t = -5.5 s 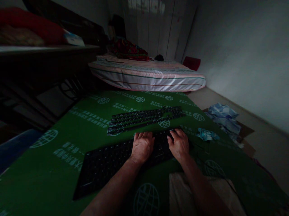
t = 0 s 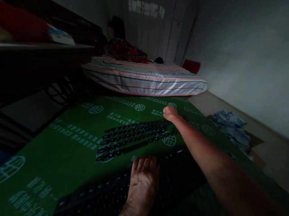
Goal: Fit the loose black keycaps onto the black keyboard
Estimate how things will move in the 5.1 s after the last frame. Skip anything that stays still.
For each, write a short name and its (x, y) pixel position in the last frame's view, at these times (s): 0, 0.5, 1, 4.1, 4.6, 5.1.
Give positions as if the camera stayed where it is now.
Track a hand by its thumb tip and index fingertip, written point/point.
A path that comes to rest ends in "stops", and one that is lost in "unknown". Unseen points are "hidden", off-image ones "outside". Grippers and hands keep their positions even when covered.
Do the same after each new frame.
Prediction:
small black keycap: (164, 116) (162, 167) (180, 183) (177, 187) (183, 193) (181, 194)
left hand: (154, 166)/(155, 159) (154, 163)/(154, 154) (170, 161)/(162, 155) unknown
right hand: (165, 114)/(164, 114) (161, 171)/(162, 174) (182, 191)/(180, 190) (178, 194)/(174, 192) (179, 194)/(175, 188) (178, 198)/(174, 195)

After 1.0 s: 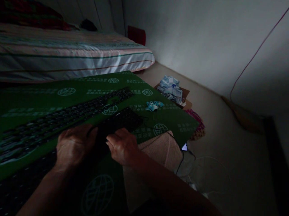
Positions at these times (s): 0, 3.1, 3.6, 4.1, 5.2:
small black keycap: (107, 140) (106, 144) (107, 144) (105, 145) (122, 128)
right hand: (108, 144)/(109, 145) (107, 148)/(105, 148) (106, 147)/(104, 145) (103, 149)/(103, 150) (123, 130)/(122, 131)

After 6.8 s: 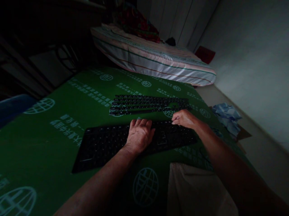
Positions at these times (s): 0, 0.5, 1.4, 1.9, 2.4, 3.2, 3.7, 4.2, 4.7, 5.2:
left hand: (153, 129)/(151, 123) (153, 129)/(152, 124) (154, 129)/(152, 123) (153, 129)/(152, 124) (153, 129)/(151, 123) (153, 129)/(151, 123) (153, 129)/(150, 123) (152, 128)/(149, 124) (83, 134)/(84, 128) (77, 144)/(82, 138)
right hand: (173, 124)/(173, 124) (172, 124)/(172, 123) (172, 123)/(173, 123) (172, 123)/(173, 124) (174, 126)/(172, 125) (175, 128)/(172, 123) (184, 128)/(182, 123) (174, 135)/(172, 132) (164, 129)/(170, 122) (164, 133)/(170, 125)

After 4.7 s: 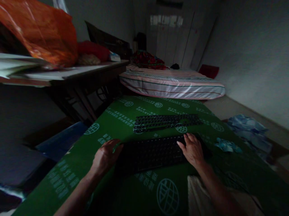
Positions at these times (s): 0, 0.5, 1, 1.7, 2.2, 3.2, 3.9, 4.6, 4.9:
left hand: (122, 145)/(121, 142) (118, 153)/(119, 149) (124, 153)/(121, 149) (124, 153)/(121, 144) (128, 155)/(137, 152) (141, 148)/(138, 151) (140, 147)/(137, 140) (125, 152)/(126, 144) (125, 150)/(126, 144)
right hand: (179, 142)/(183, 136) (179, 145)/(184, 139) (180, 147)/(185, 139) (141, 169)/(139, 161) (147, 164)/(144, 161) (156, 155)/(153, 153) (155, 156)/(153, 153) (154, 158)/(152, 155) (153, 158)/(153, 155)

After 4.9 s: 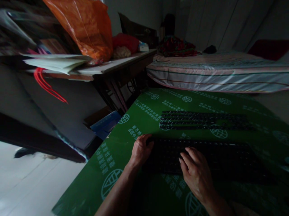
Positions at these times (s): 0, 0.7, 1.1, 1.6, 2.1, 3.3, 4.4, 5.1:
left hand: (151, 142)/(152, 136) (156, 141)/(154, 137) (158, 141)/(166, 137) (169, 142)/(168, 141) (175, 139)/(166, 138) (179, 140)/(186, 139) (176, 139)/(186, 137) (176, 138)/(185, 136)
right hand: (182, 158)/(180, 154) (182, 159)/(180, 154) (182, 158)/(180, 154) (182, 157)/(180, 153) (183, 156)/(180, 156) (190, 151)/(186, 146) (192, 146)/(191, 150) (192, 146)/(191, 150)

